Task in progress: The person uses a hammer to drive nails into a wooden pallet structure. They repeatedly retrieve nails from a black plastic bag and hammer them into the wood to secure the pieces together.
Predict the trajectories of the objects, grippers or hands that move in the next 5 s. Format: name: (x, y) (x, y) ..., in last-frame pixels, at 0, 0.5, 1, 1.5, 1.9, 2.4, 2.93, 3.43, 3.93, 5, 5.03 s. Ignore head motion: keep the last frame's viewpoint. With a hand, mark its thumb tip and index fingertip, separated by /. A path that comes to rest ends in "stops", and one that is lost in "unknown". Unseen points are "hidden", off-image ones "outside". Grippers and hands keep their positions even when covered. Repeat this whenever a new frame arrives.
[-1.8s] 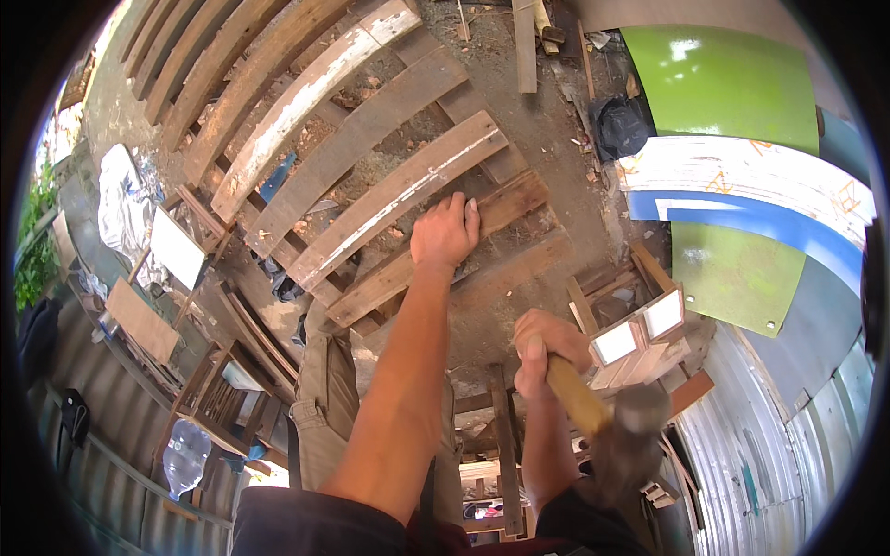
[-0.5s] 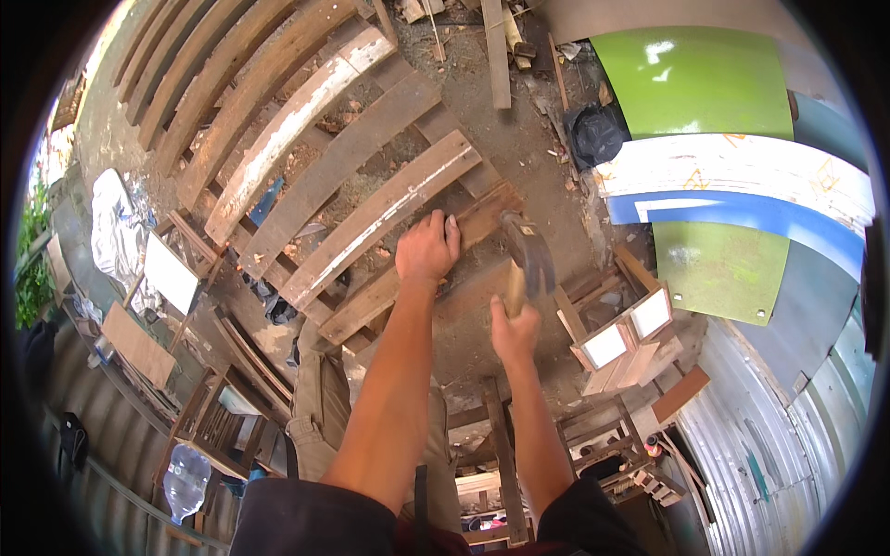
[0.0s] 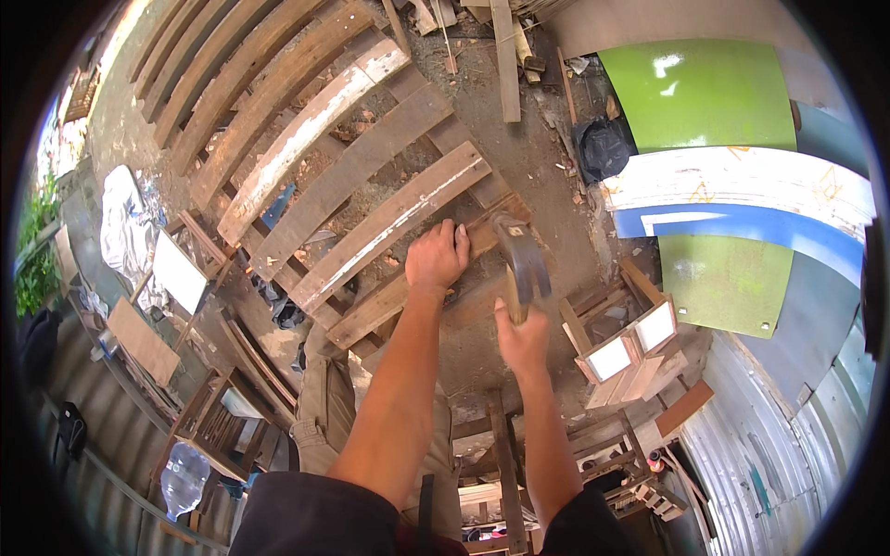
claw hammer with wooden handle: (517, 289) (543, 304) (533, 338) (502, 388) (487, 395) (474, 396) (417, 366) (404, 354) (389, 360) hidden hidden
left hand: (463, 225)/(451, 231) (464, 225)/(451, 232) (471, 224)/(453, 228) (486, 226)/(440, 225) (445, 247)/(413, 226) (430, 279)/(399, 250) (341, 373)/(336, 363) (302, 381)/(305, 373) (281, 386)/(285, 381) (271, 309)/(268, 302) (268, 299)/(265, 292)
right hand: (502, 295)/(506, 310) (516, 308)/(515, 326) (504, 348)/(503, 365) (476, 392)/(470, 407) (455, 397)/(454, 411) (456, 406)/(461, 414) (424, 372)/(449, 367) (422, 352)/(440, 349) (418, 359)/(433, 348) (275, 295)/(275, 289) (272, 286)/(272, 280)

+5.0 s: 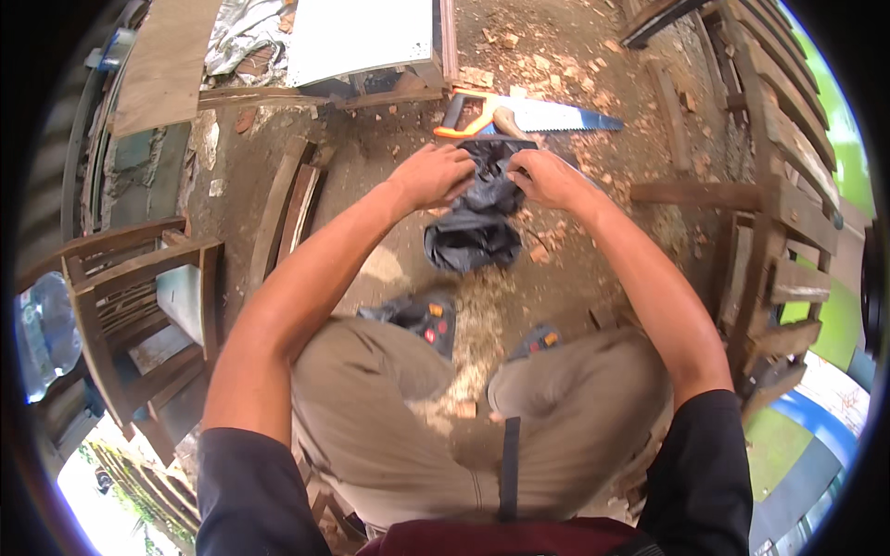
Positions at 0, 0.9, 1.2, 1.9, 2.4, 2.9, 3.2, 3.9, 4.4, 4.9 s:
black plastic bag of nails: (489, 174) (476, 170) (478, 177) (471, 173) (491, 167) stops
small metal nail: hidden hidden hidden hidden hidden (480, 104) (568, 141) (782, 323) (755, 317) (751, 316)
left hand: (466, 188)/(466, 175) (439, 197)/(454, 169) (467, 171)/(472, 156) (450, 215)/(459, 194) (466, 161)/(465, 154) (473, 86)/(474, 87) (545, 38)/(542, 37) (776, 326)/(780, 318) (753, 324)/(752, 311) (752, 318)/(751, 308)
right hand: (509, 177)/(514, 171) (491, 177)/(487, 175) (491, 164)/(491, 159) (486, 174)/(486, 170) (478, 147)/(481, 144) (506, 103)/(510, 103) (664, 104)/(669, 101) (733, 371)/(752, 367) (769, 382)/(758, 366) (770, 376)/(753, 368)

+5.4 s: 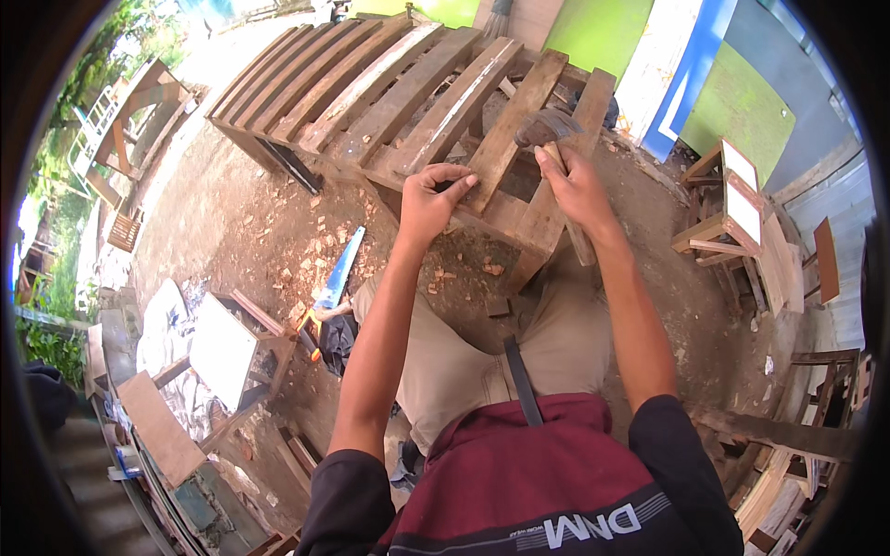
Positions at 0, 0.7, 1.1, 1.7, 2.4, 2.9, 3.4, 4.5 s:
claw hammer with wooden handle: (558, 164) (556, 163) (554, 165) (528, 167) (518, 162) (519, 165) (517, 160) (518, 168)
right hand: (537, 152)/(546, 172) (536, 153)/(542, 167) (535, 155)/(542, 166) (507, 154)/(523, 183) (499, 160)/(519, 169) (501, 159)/(520, 169) (496, 163)/(520, 172) (499, 173)/(518, 176)

